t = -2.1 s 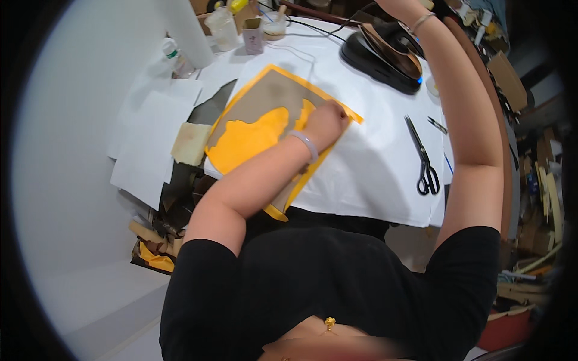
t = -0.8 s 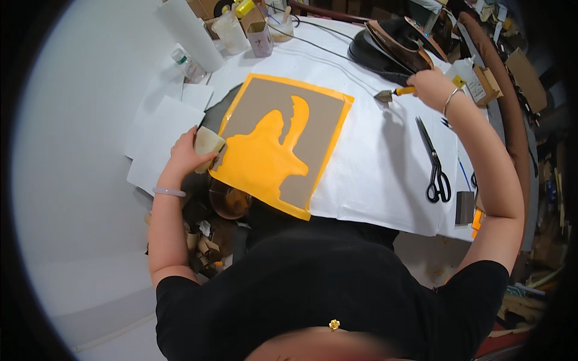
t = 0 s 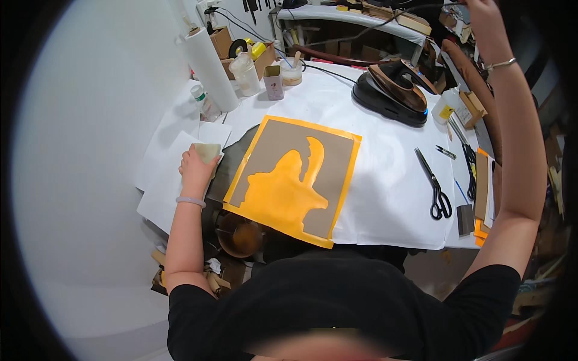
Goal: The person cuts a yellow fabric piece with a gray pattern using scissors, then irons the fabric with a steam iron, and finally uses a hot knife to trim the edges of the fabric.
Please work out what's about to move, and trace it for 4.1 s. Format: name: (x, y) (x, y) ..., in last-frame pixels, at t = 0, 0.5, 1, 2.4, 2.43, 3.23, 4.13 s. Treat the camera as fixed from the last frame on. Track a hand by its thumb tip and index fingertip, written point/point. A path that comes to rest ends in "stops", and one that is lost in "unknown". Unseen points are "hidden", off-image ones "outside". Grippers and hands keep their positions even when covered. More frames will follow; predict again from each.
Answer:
yellow fabric piece with gray pattern: (294, 178) (291, 180) (290, 184) (273, 176) (273, 177) (286, 168) (285, 165)
yellow-handled mini iron (hot knife): (405, 110) (417, 94) (398, 158) (372, 164) stops
pale yellowish sponge block: (207, 154) (194, 160) stops
left hand: (214, 160)/(188, 145) (269, 190)/(256, 166) (263, 174)/(255, 157) (324, 145)/(316, 143) (324, 144)/(316, 144) (328, 148)/(322, 147) (326, 148)/(322, 147)
right hand: outside (444, 99)/(435, 87) (417, 155)/(413, 150) (386, 168)/(388, 163) (385, 167)/(387, 163) (375, 174)/(382, 169) (380, 171)/(386, 167)

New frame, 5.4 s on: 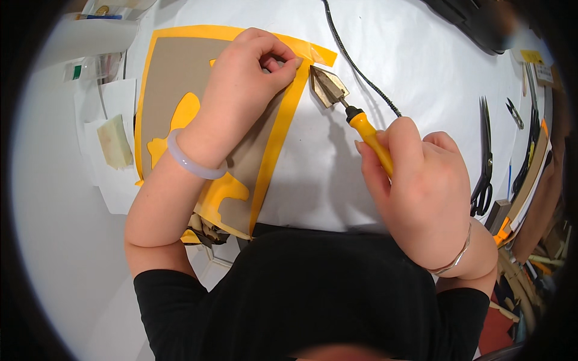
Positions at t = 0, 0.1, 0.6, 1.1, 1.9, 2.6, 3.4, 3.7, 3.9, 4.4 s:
yellow-handled mini iron (hot knife): (355, 116) (353, 114) (348, 115) (336, 104) (362, 130) (355, 126) (350, 120) (342, 115) (334, 106) (337, 103)
left hand: (292, 65)/(284, 63) (292, 64)/(284, 62) (291, 65)/(282, 63) (282, 62)/(280, 54) (286, 84)/(273, 90) (291, 80)/(277, 85) (284, 77)/(272, 82) stops
right hand: (370, 151)/(388, 149) (368, 150)/(386, 148) (359, 148)/(378, 154) (350, 142)/(368, 149) (377, 159)/(392, 156) (370, 153)/(384, 148) (364, 148)/(375, 139) (358, 145)/(372, 147) (355, 139)/(368, 147) (355, 136)/(371, 137)

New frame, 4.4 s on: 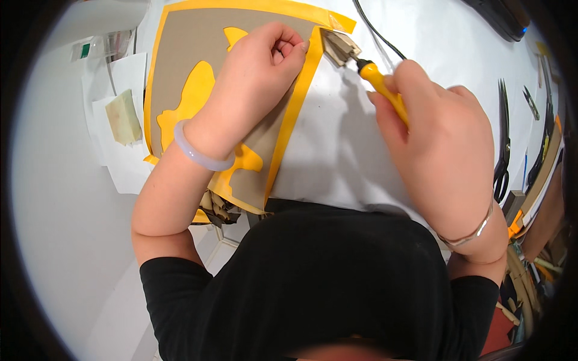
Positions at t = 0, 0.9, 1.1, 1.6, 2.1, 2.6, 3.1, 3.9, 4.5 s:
yellow-handled mini iron (hot knife): (366, 68) (368, 95) (357, 85) (353, 69) (369, 68) (375, 95) (370, 99) (347, 86) (371, 84)
left hand: (305, 48)/(296, 53) (301, 54)/(288, 58) (300, 53)/(289, 57) (290, 89)/(283, 84) (306, 81)/(288, 80) (299, 73)/(283, 80) (298, 70)/(284, 75) (291, 70)/(284, 72) (298, 101)/(281, 95)
right hand: (383, 104)/(402, 104) (385, 127)/(399, 127) (376, 119)/(388, 120) (374, 103)/(393, 110) (382, 98)/(401, 78) (386, 126)/(393, 102) (383, 130)/(384, 107) (367, 119)/(370, 109) (392, 110)/(398, 59)

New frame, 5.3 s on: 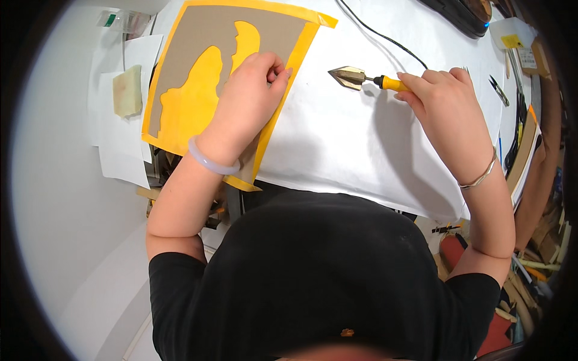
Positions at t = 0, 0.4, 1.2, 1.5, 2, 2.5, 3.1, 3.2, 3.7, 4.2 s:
yellow fabric piece with gray pattern: (224, 87) (224, 86) (240, 82) (235, 83) (230, 87) (228, 87) (231, 84) (230, 85) (226, 76) (226, 76)
yellow-handled mini iron (hot knife): (382, 82) (373, 82) (363, 76) (344, 51) (387, 91) (355, 99) (332, 68) (330, 52) (372, 62) (353, 83)
left hand: (289, 73)/(277, 75) (283, 76)/(272, 78) (303, 75)/(296, 76) (296, 78)/(286, 77) (293, 93)/(281, 92) (287, 90)/(276, 91) (288, 91)/(279, 92) (293, 93)/(282, 95) (290, 78)/(273, 75) (283, 78)/(272, 80)
right hand: (406, 92)/(409, 83) (396, 94)/(404, 93) (385, 93)/(398, 94) (366, 64)/(376, 60) (407, 103)/(413, 96) (379, 113)/(383, 101) (357, 82)/(363, 73) (352, 66)/(361, 58) (396, 79)/(403, 68) (376, 98)/(387, 97)

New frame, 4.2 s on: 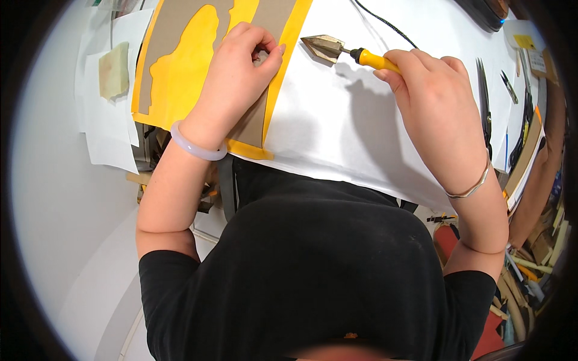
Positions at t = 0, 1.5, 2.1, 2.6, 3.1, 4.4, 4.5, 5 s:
yellow fabric piece with gray pattern: (217, 48) (213, 51) (211, 51) (213, 52) (213, 52) (209, 61) (209, 61) (210, 67)
yellow-handled mini iron (hot knife): (359, 56) (359, 55) (341, 69) (324, 25) (354, 57) (341, 46) (343, 50) (345, 91)
left hand: (279, 51)/(267, 52) (274, 75)/(265, 75) (274, 78)/(265, 76) (273, 76)/(265, 74) (274, 70)/(265, 69) (274, 105)/(261, 106) (274, 104)/(260, 107) (269, 103)/(259, 107)
right hand: (385, 74)/(398, 75) (388, 68)/(392, 53) (370, 81)/(376, 75) (353, 38)/(363, 39) (382, 73)/(392, 67) (367, 61)/(374, 52) (373, 67)/(377, 57) (376, 109)/(377, 98)

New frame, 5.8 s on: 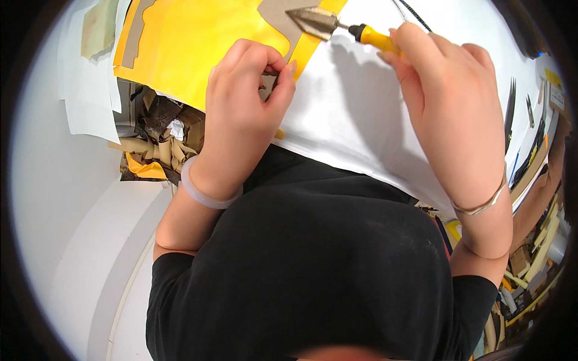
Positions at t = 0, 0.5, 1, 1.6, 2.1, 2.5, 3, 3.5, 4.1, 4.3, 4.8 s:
yellow fabric piece with gray pattern: (219, 18) (219, 21) (219, 20) (219, 23) (216, 26) (216, 31) (217, 38) (214, 37) (219, 27) (221, 18) (225, 18)
yellow-handled mini iron (hot knife): (360, 32) (407, 37) (381, 92) (361, 66) (382, 42) (382, 96) (370, 101) (357, 54) (402, 40) (413, 52) (387, 85)
left hand: (291, 69)/(277, 73) (294, 67)/(279, 70) (292, 66)/(279, 69) (288, 71)/(276, 71) (284, 89)/(268, 93) (278, 85)/(264, 91) (279, 86)/(265, 93) (276, 86)/(265, 90) (291, 68)/(277, 70) (281, 63)/(268, 61) (291, 68)/(275, 69)
right hand: (400, 56)/(402, 49) (436, 71)/(445, 62) (410, 118)/(417, 107) (398, 91)/(402, 83) (413, 73)/(420, 63) (416, 123)/(418, 108) (403, 124)/(404, 109) (402, 78)/(398, 66) (432, 79)/(436, 63) (439, 90)/(445, 75) (415, 113)/(421, 99)

